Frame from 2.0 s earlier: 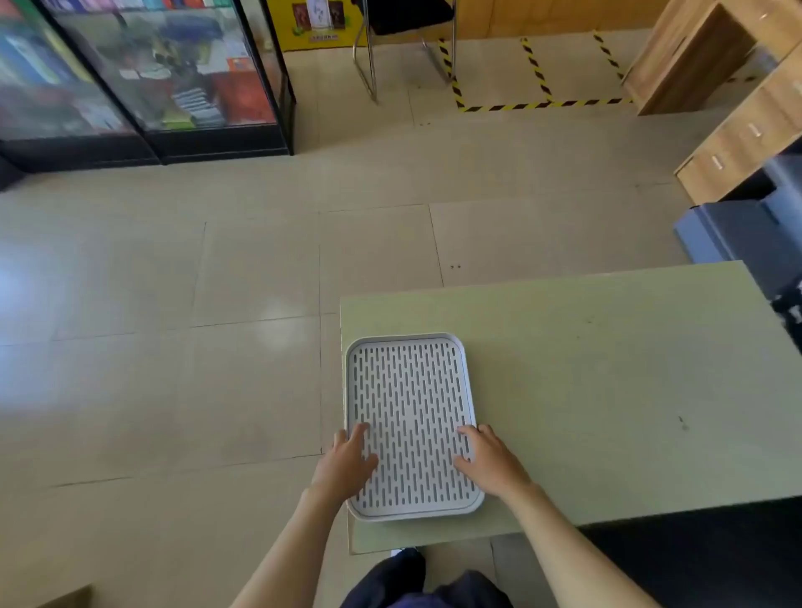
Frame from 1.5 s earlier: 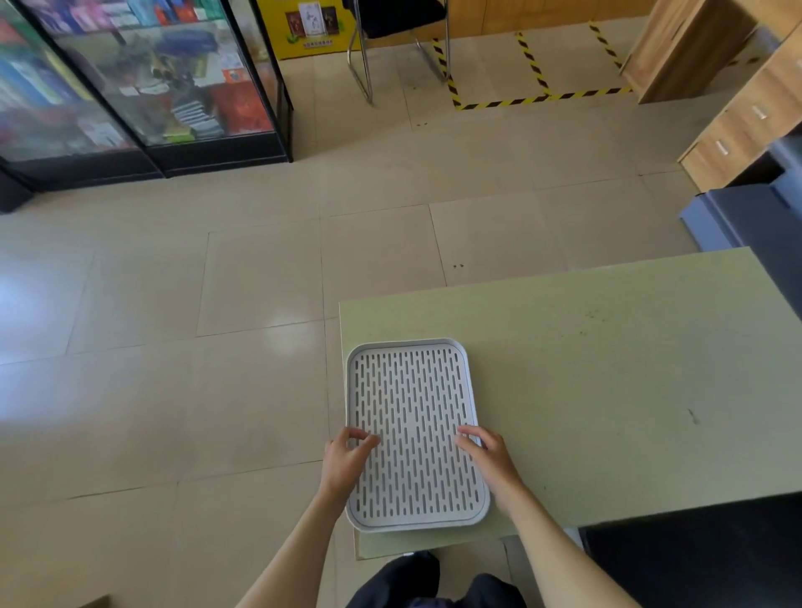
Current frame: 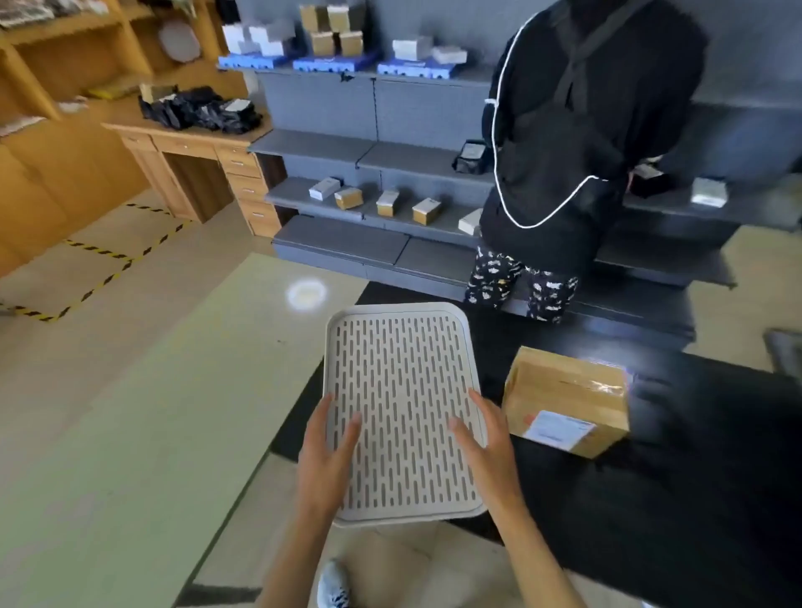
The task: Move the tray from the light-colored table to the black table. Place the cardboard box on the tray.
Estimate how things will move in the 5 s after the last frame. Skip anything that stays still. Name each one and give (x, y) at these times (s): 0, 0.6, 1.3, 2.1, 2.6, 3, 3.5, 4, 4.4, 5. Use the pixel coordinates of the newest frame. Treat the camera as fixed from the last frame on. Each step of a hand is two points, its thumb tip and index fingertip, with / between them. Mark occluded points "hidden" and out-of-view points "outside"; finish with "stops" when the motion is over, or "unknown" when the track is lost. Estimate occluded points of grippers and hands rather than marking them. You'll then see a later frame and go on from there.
white slotted plastic tray: (402, 409) (575, 387) (655, 376) outside outside outside outside outside stops
left hand: (362, 415)/(329, 389) (522, 355)/(508, 340) (609, 331)/(593, 325) (779, 405)/(748, 393) (792, 452)/(761, 431) (800, 471)/(766, 445) outside/(780, 457) (769, 483)/(738, 455) (718, 454)/(699, 429) (544, 415)/(545, 375)
right hand: (453, 419)/(467, 389) (669, 412)/(655, 399) (753, 397)/(714, 404) outside outside outside outside outside (750, 479)/(738, 459) (631, 428)/(631, 397)

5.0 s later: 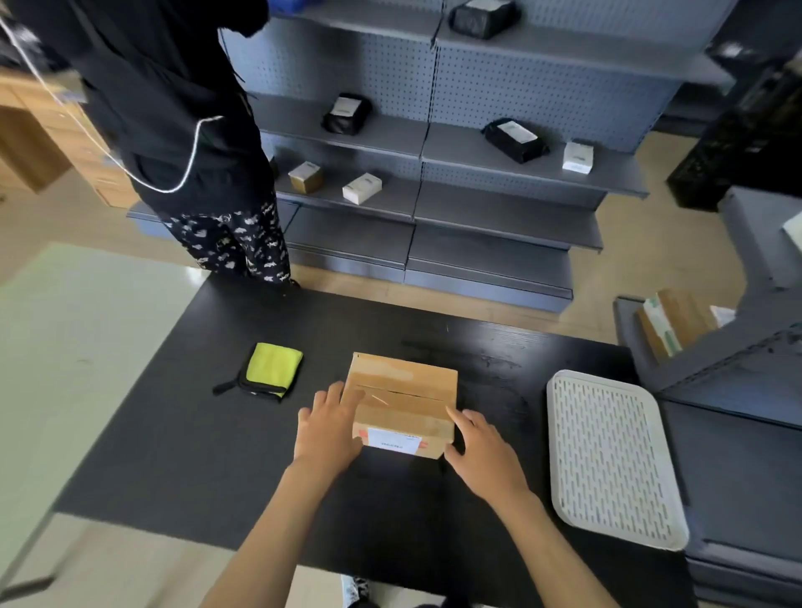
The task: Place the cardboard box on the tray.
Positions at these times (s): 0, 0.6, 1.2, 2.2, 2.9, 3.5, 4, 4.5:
taped cardboard box: (401, 404) (393, 401) (426, 361) (609, 392) (606, 403) (592, 404) (609, 412) (609, 412)
left hand: (356, 438)/(361, 391) (357, 425)/(357, 378) (391, 380)/(385, 333) (642, 408)/(625, 364) (674, 429)/(652, 387) (634, 435)/(622, 387) (521, 426)/(520, 394) (404, 441)/(406, 419)
right hand: (444, 441)/(451, 403) (414, 437)/(439, 398) (451, 398)/(473, 361) (693, 413)/(701, 395) (697, 423)/(706, 401) (682, 425)/(693, 403) (622, 426)/(623, 406) (488, 439)/(487, 421)

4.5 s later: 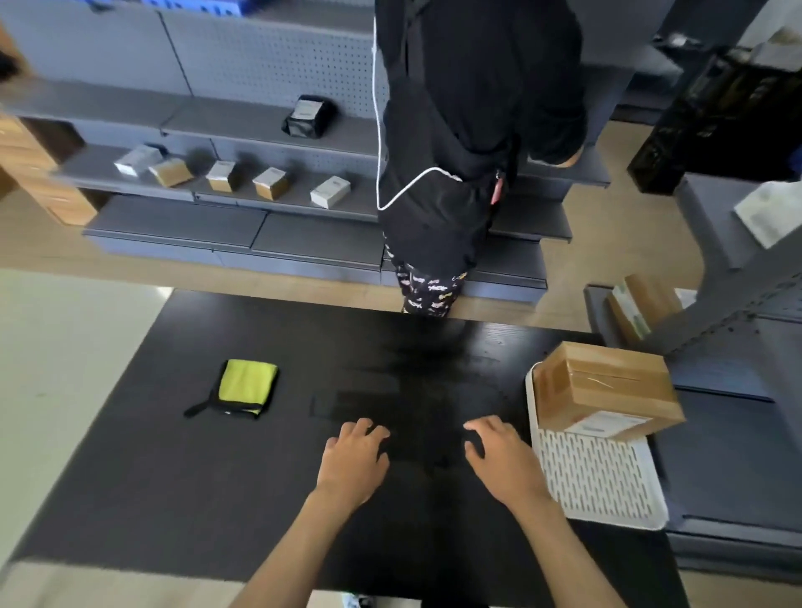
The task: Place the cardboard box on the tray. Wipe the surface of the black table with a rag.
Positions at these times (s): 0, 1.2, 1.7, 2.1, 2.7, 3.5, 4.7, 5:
yellow rag with black trim: (244, 386) (244, 386) (245, 379) (270, 398) (333, 486) (348, 359) (368, 468) (384, 397)
left hand: (384, 451)/(384, 428) (217, 428)/(215, 415) (206, 433)/(207, 422) (227, 448)/(229, 436) (285, 461)/(287, 448) (289, 453)/(292, 420) (296, 462)/(294, 433) (293, 474)/(295, 440)
right hand: (468, 441)/(466, 422) (283, 403)/(283, 395) (222, 404)/(228, 375) (276, 397)/(269, 388) (333, 502)/(335, 483) (356, 367)/(344, 357) (356, 481)/(356, 461) (373, 408)/(372, 394)

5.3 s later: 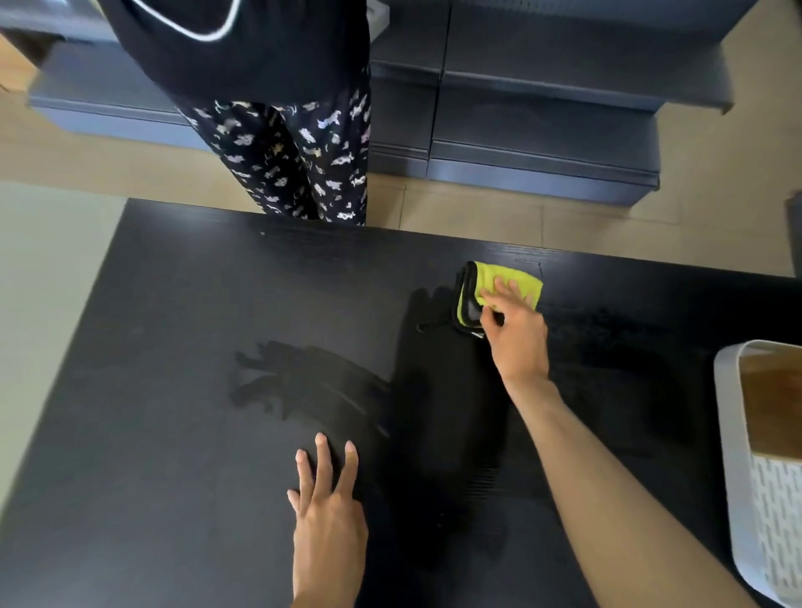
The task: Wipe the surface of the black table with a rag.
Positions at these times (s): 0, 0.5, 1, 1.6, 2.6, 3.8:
yellow rag with black trim: (499, 297) (504, 381) (526, 570) (543, 354) (577, 491) (618, 313)
left hand: (337, 545)/(346, 474) (345, 495)/(347, 444) (450, 583)/(452, 521) (470, 484)/(472, 438) (490, 543)/(493, 485) (530, 472)/(526, 413)
right hand: (487, 313)/(483, 294) (491, 405)/(484, 382) (506, 597)/(500, 552) (528, 374)/(522, 347) (564, 517)/(559, 480) (619, 346)/(614, 289)

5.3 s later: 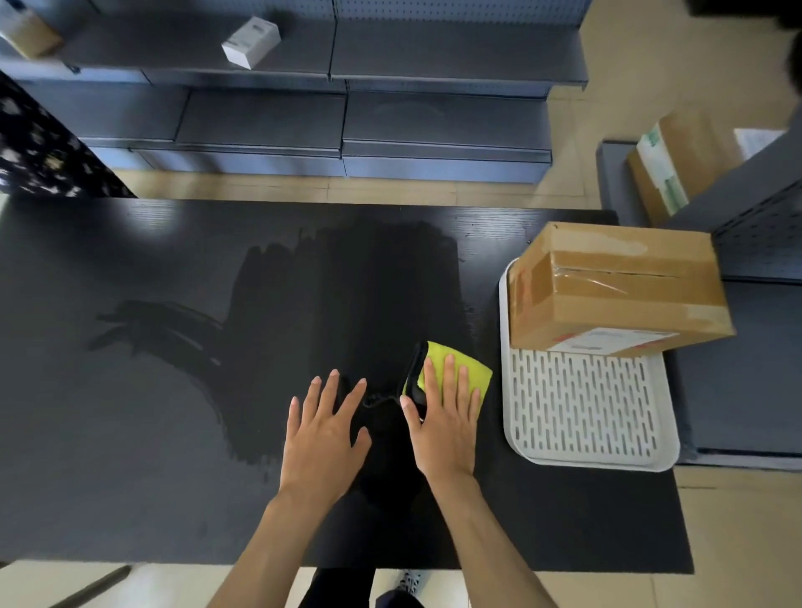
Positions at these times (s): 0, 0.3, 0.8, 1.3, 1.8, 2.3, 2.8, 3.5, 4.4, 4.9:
yellow rag with black trim: (449, 380) (456, 311) (462, 238) (445, 218) (363, 216) (263, 219) (224, 303) (206, 395) (209, 226) (170, 354)
left hand: (366, 426)/(359, 377) (353, 385)/(351, 338) (346, 349)/(345, 304) (324, 328)/(320, 283) (267, 334)/(266, 290) (153, 343)/(150, 298) (133, 340)/(131, 295) (100, 364)/(95, 324) (97, 360)/(95, 328) (93, 359)/(90, 327)
right hand: (407, 397)/(435, 361) (419, 326)/(447, 294) (420, 249)/(456, 217) (417, 227)/(432, 198) (335, 227)/(350, 197) (238, 232)/(247, 200) (200, 323)/(210, 284) (167, 419)/(191, 377) (180, 240)/(195, 209) (136, 378)/(152, 337)

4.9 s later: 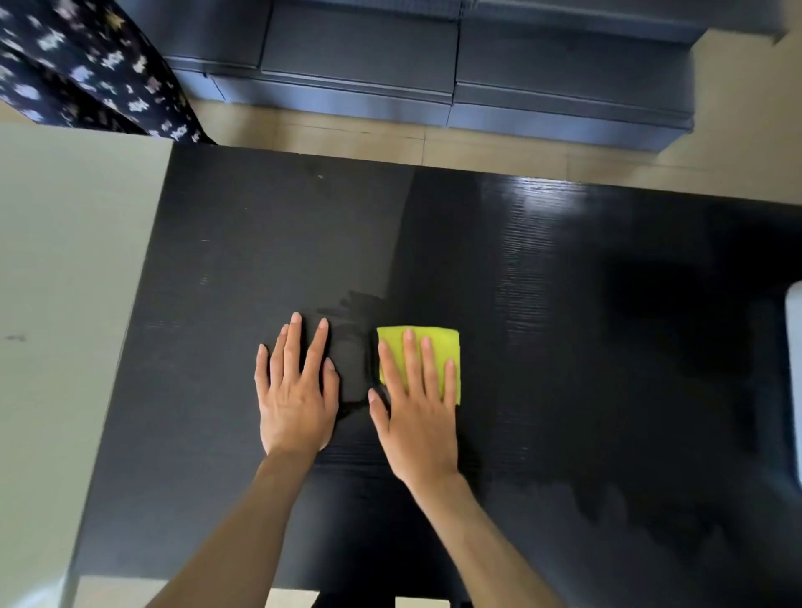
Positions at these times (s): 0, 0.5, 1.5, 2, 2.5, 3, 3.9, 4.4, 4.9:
yellow rag with black trim: (416, 365) (427, 457) (750, 498) (636, 444) (419, 402) (550, 383) (747, 370) (721, 278) (777, 207)
left hand: (325, 365)/(315, 324) (347, 388)/(333, 344) (553, 459)/(551, 414) (456, 460)/(445, 415) (349, 438)/(333, 395) (401, 422)/(392, 374) (593, 363)/(584, 319) (621, 324)/(609, 283) (654, 301)/(639, 262)
right hand: (377, 390)/(393, 342) (396, 495)/(406, 440) (718, 524)/(730, 473) (597, 469)/(616, 417) (377, 430)/(396, 377) (516, 405)/(536, 357) (709, 395)/(732, 349) (681, 295)/(701, 249) (781, 191)/(759, 184)

